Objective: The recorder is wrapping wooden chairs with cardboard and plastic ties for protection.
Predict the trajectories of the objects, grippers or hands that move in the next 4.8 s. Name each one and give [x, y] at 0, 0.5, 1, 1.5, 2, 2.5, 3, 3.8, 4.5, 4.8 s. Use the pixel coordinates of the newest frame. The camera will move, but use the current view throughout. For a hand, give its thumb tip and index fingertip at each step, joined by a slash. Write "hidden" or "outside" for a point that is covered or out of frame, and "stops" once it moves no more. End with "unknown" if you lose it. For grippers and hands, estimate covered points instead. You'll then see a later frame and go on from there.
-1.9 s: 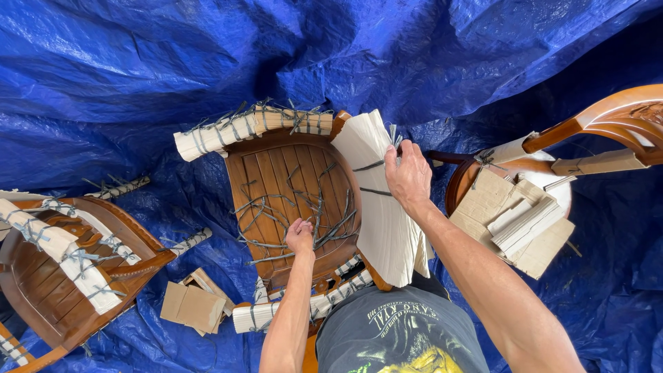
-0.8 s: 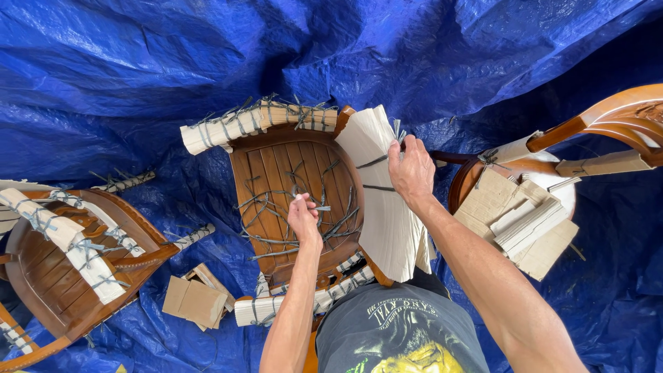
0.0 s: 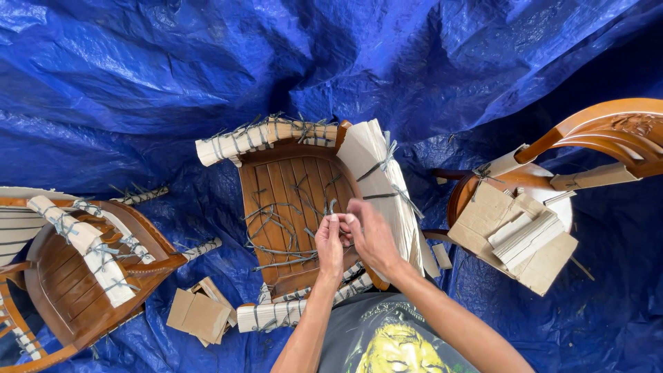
short grey plastic tie: [333, 208] [341, 213] [354, 210] [371, 206] [302, 196] [302, 196] hidden hidden hidden hidden
long grey plastic tie: [295, 254] [295, 254] [295, 254] [295, 254] [295, 254] [295, 254] [292, 234] [213, 168] [418, 192] [534, 230]
left hand: [333, 216]/[346, 218] [337, 213]/[348, 213] [312, 204]/[324, 201] [298, 195]/[311, 189] [266, 181]/[265, 180] [320, 226]/[321, 224] [278, 228]/[269, 232] [254, 212]/[251, 206] [309, 212]/[307, 203] [336, 214]/[336, 210]
right hand: [352, 213]/[353, 203] [359, 231]/[363, 236] [435, 224]/[429, 232] [452, 219]/[446, 226] [384, 207]/[382, 200] [375, 196]/[370, 194] [370, 194]/[370, 194] [370, 201]/[366, 194] [391, 277]/[390, 276] [396, 248]/[394, 250]

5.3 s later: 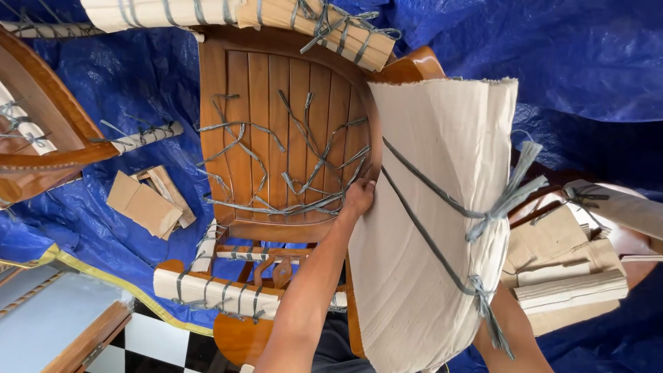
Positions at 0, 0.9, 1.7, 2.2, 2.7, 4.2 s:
long grey plastic tie: [492, 281] [355, 185] [357, 216] [431, 242] [443, 240] [449, 236]
left hand: [372, 183]/[369, 182] [352, 187]/[355, 183] [361, 269]/[366, 260] outside/[460, 368] outside [479, 330]/[465, 312]
right hand: [469, 297]/[460, 292] [424, 229]/[419, 224] [505, 322]/[491, 305] outside/[528, 368] outside [503, 372]/[497, 358]

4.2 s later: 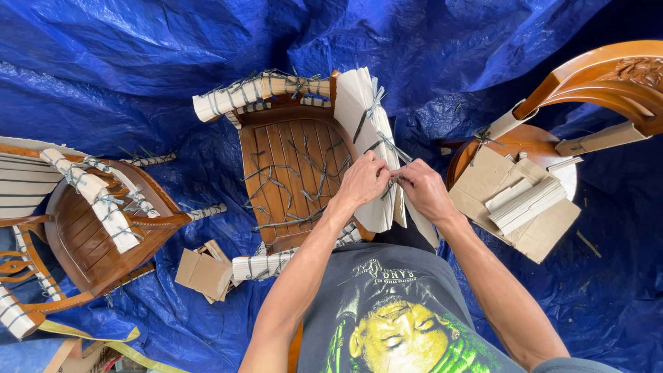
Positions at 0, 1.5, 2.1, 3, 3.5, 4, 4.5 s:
long grey plastic tie: [395, 175] [390, 166] [387, 164] [395, 160] [396, 165] stops
left hand: [385, 169]/[385, 174] [360, 155]/[364, 161] [360, 158]/[366, 166] [386, 162]/[392, 158] [392, 164]/[388, 162] [388, 157]/[394, 150] [389, 162]/[393, 157]
right hand: [399, 180]/[392, 172] [414, 164]/[405, 164] [400, 160]/[396, 160] [395, 164]/[393, 162] [395, 164]/[400, 159] stops

